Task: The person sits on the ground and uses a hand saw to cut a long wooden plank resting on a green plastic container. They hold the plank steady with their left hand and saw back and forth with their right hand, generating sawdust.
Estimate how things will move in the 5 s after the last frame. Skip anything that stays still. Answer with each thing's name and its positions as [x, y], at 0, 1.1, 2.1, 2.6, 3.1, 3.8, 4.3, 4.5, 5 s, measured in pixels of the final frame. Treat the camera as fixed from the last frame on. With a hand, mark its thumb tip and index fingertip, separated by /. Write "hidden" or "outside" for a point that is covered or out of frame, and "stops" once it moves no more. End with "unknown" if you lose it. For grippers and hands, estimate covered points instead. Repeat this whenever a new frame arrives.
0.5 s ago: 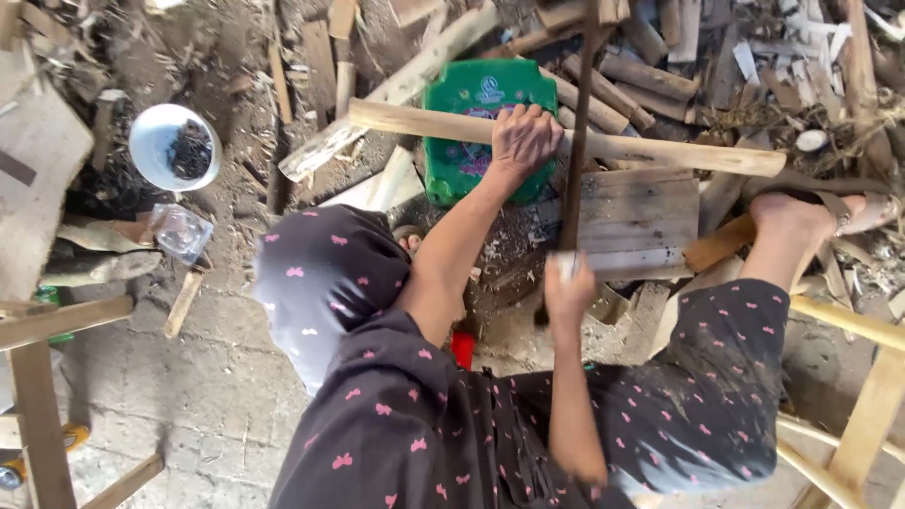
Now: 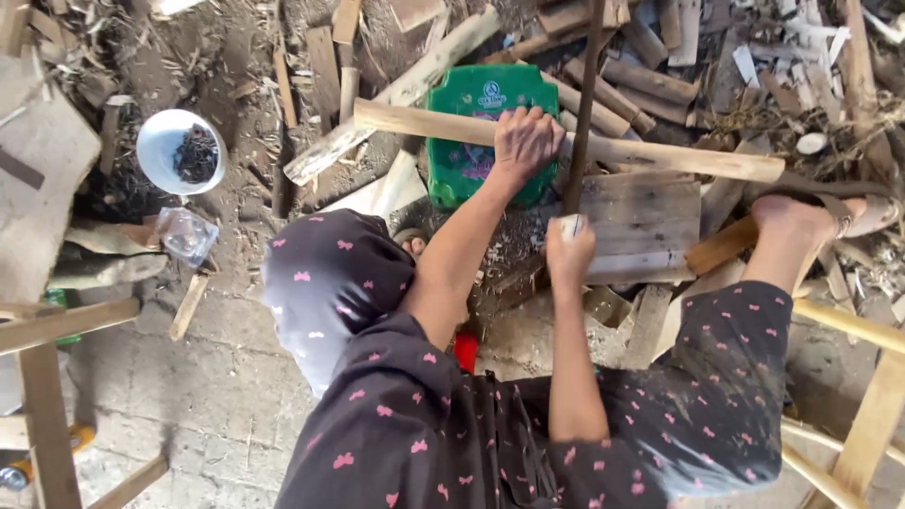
hand saw with white handle: [581, 130] [574, 178] [583, 135] [575, 165] [575, 170] [573, 175] [601, 158] [591, 141] [582, 133]
right hand: [544, 231]/[573, 229] [532, 276]/[548, 280] [549, 234]/[570, 219] [547, 280]/[579, 260] [549, 293]/[584, 261] [542, 295]/[578, 273] [556, 281]/[575, 270] [561, 261]/[578, 249] [557, 249]/[575, 238]

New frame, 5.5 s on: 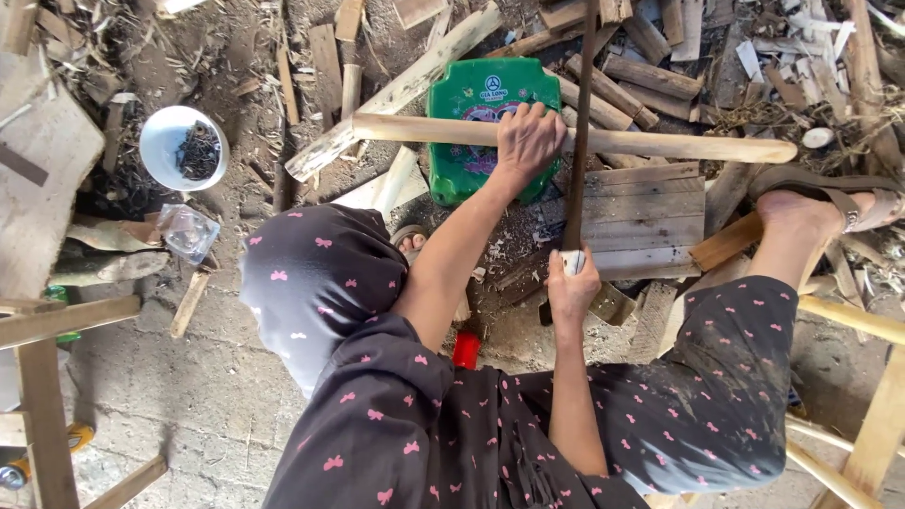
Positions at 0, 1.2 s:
hand saw with white handle: [580, 139] [574, 165]
right hand: [555, 252]/[576, 246] [538, 289]/[548, 296]

